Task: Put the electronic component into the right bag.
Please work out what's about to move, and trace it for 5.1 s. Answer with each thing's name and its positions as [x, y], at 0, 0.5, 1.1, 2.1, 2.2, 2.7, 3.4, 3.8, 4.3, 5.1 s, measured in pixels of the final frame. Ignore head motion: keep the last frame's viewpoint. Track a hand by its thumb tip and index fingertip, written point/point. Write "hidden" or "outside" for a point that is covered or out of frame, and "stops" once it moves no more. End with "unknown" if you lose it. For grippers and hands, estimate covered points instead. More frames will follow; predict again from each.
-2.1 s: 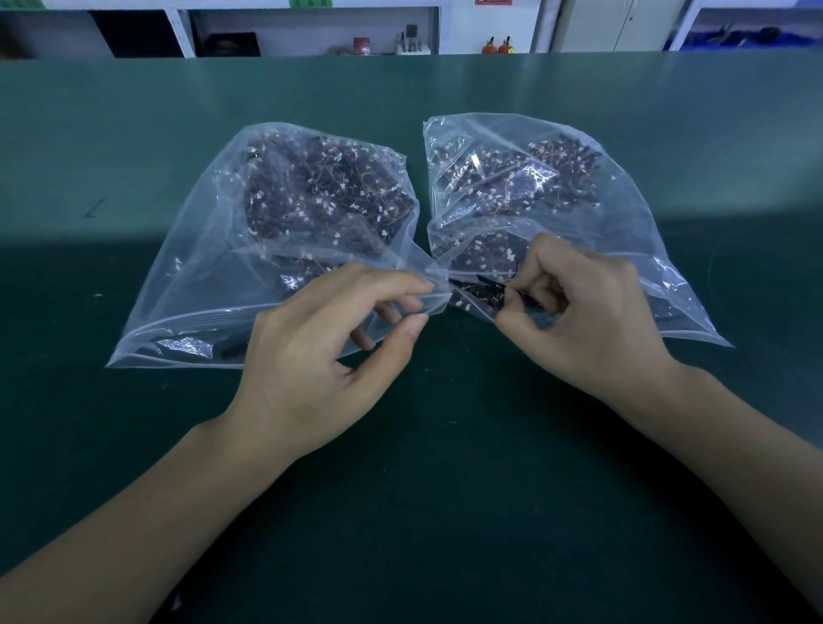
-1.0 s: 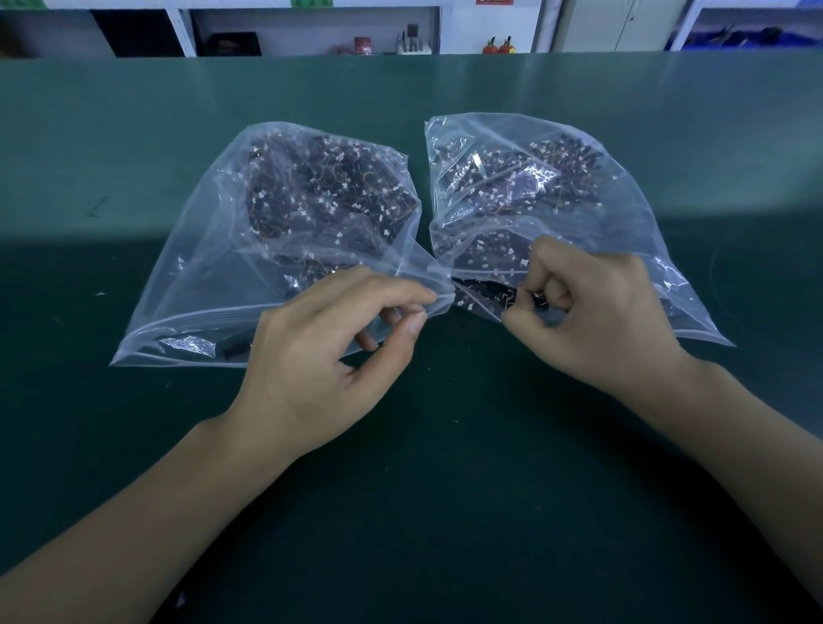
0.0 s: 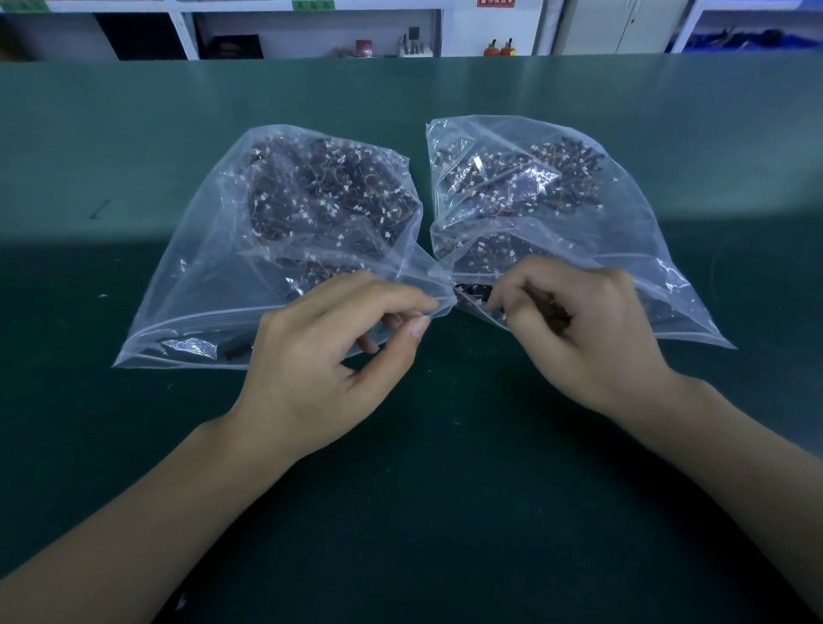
small black circuit strip with wired connector: [496, 305] [477, 319] [460, 330] [450, 316] [449, 316] [450, 323] [515, 272] hidden hidden hidden
left hand: [406, 310]/[414, 304] [442, 330]/[414, 338] [437, 329]/[425, 335] [417, 309]/[414, 314] [417, 309]/[414, 314] [423, 314]/[422, 311] [381, 271]/[340, 331] [351, 304]/[367, 290] [323, 315]/[362, 286] [335, 307]/[347, 299]
right hand: [519, 291]/[499, 309] [490, 286]/[450, 273] [477, 303]/[443, 292] [465, 312]/[474, 312] [465, 314]/[474, 314] [460, 330]/[464, 314] [515, 283]/[506, 260] [534, 282]/[521, 273] [518, 298]/[500, 300] [507, 306]/[489, 320]

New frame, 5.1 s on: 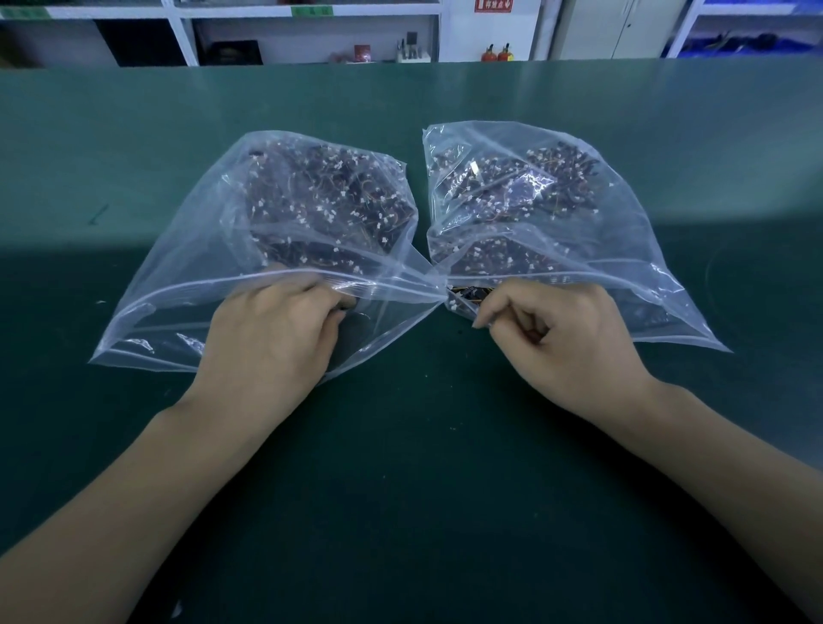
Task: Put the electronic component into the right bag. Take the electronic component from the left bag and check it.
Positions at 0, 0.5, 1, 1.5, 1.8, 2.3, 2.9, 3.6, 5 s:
small black circuit strip with wired connector: hidden [387, 297] [444, 335] [444, 329] [442, 326] [441, 331] [448, 335] [513, 275] hidden
left hand: [332, 312]/[344, 305] [342, 312]/[369, 332] [380, 322]/[414, 335] [414, 317]/[411, 314] [410, 314]/[407, 321] [408, 317]/[406, 326] [427, 330]/[415, 331] [365, 274]/[330, 331] [362, 294]/[381, 290]
right hand: [502, 312]/[484, 325] [478, 313]/[469, 299] [464, 328]/[461, 322] [462, 326]/[459, 322] [466, 323]/[461, 321] [464, 327]/[459, 327] [458, 331]/[455, 330] [512, 274]/[510, 274] [511, 302]/[471, 292]

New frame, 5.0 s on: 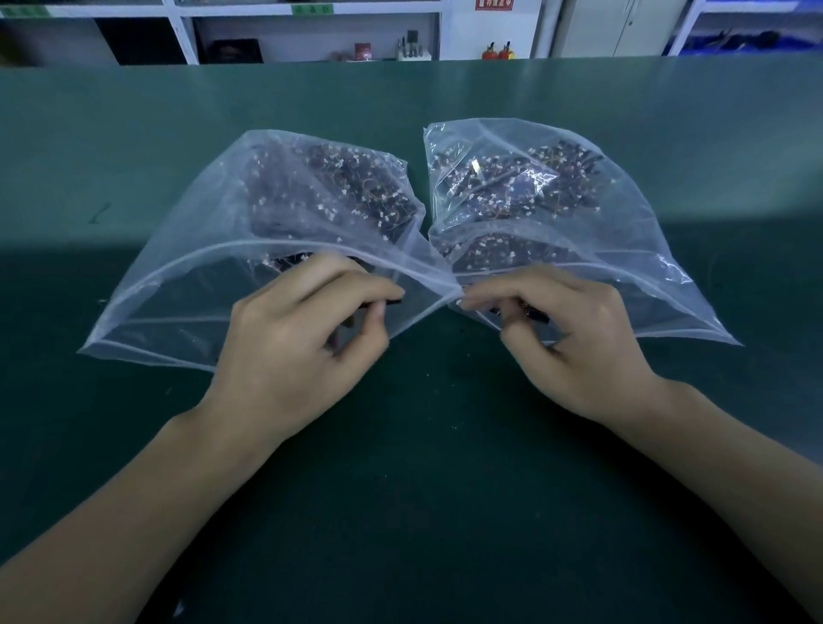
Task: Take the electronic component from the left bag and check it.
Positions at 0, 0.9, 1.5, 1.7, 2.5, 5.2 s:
small black circuit strip with wired connector: [388, 302] [438, 324] [444, 332] [445, 333] [527, 315] hidden
left hand: [363, 292]/[383, 289] [420, 321]/[403, 322] [424, 326]/[407, 327] [426, 325]/[409, 328] [378, 294]/[361, 342] [430, 324]/[433, 301]
right hand: [513, 301]/[473, 290] [464, 326]/[462, 313] [464, 327]/[464, 323] [462, 328]/[464, 324] [514, 310]/[528, 312] [463, 323]/[460, 319]

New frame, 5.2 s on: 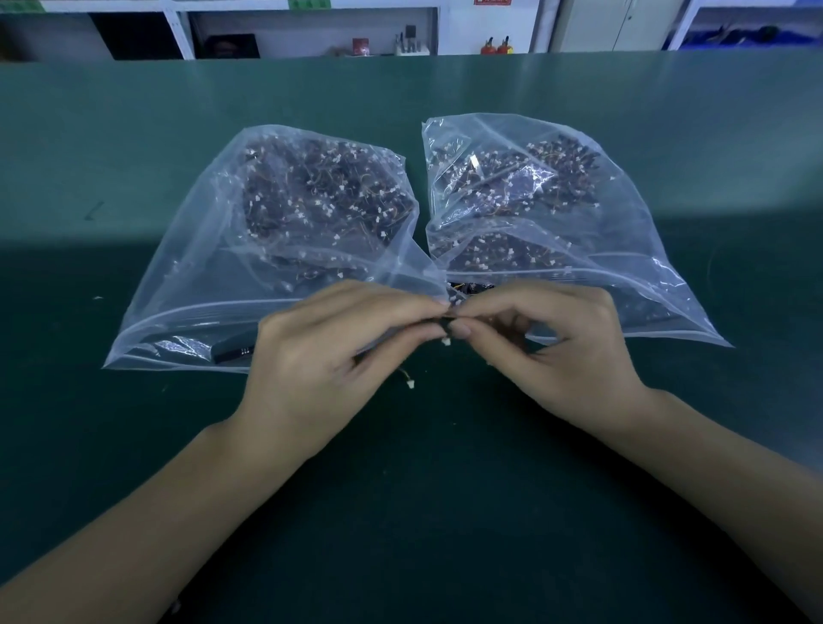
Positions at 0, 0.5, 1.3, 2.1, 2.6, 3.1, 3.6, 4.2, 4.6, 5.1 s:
small black circuit strip with wired connector: [445, 322] [443, 316] [442, 323] [492, 278] hidden hidden hidden hidden hidden hidden
small black circuit strip with wired connector: [404, 376] [404, 376] [404, 376] hidden hidden hidden [435, 352] [434, 326] [443, 327] [444, 327]
left hand: [428, 319]/[432, 296] [417, 309]/[411, 303] [417, 318]/[411, 317] [421, 316]/[414, 316] [427, 356]/[405, 352] [429, 353]/[414, 358] [424, 319]/[409, 322] [434, 328]/[412, 312] [420, 322]/[411, 322] [421, 320]/[413, 324]
right hand: [462, 319]/[459, 315] [467, 315]/[471, 309] [467, 317]/[469, 316] [506, 282]/[520, 291] [500, 301]/[507, 290] [502, 306]/[497, 296] [452, 340]/[449, 325] [464, 325]/[460, 324] [468, 322]/[470, 324] [466, 321]/[469, 322]

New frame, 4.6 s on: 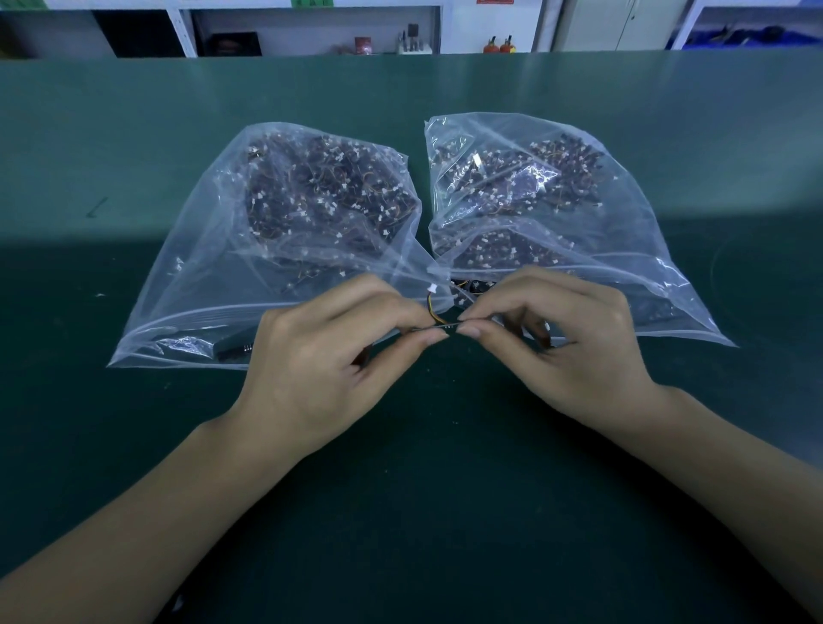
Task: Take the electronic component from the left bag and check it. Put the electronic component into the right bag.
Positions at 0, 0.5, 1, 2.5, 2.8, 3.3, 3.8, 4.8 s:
small black circuit strip with wired connector: hidden hidden hidden hidden hidden hidden [416, 303] [454, 323]
left hand: [422, 320]/[414, 320] [424, 318]/[415, 322] [425, 319]/[416, 321] [335, 308]/[332, 302] [348, 301]/[334, 297] [337, 298]/[340, 304] [360, 300]/[381, 309] [418, 313]/[415, 315]
right hand: [470, 321]/[473, 323] [468, 320]/[472, 321] [461, 328]/[464, 316] [526, 282]/[498, 274] [516, 291]/[496, 301] [510, 296]/[487, 311] [486, 316]/[471, 301] [474, 321]/[475, 318]

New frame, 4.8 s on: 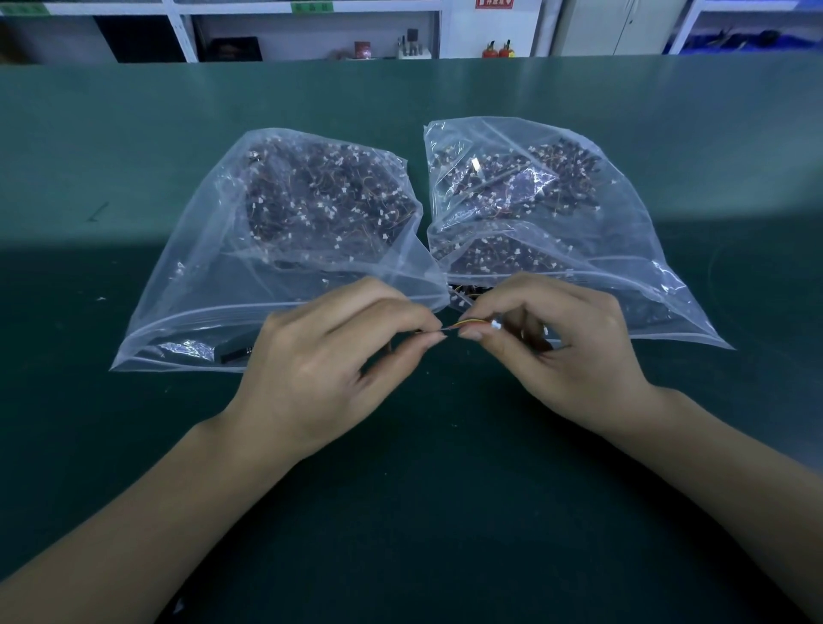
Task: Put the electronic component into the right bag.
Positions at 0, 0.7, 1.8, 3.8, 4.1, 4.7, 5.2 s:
left hand: [417, 316]/[414, 319] [427, 326]/[424, 321] [354, 310]/[331, 308] [429, 319]/[421, 273] [418, 314]/[425, 280] [423, 323]/[443, 297] [422, 327]/[445, 303]
right hand: [473, 324]/[474, 322] [463, 330]/[456, 308] [541, 299]/[495, 281] [474, 320]/[466, 312] [472, 318]/[464, 305] [470, 317]/[466, 316] [466, 323]/[465, 321]

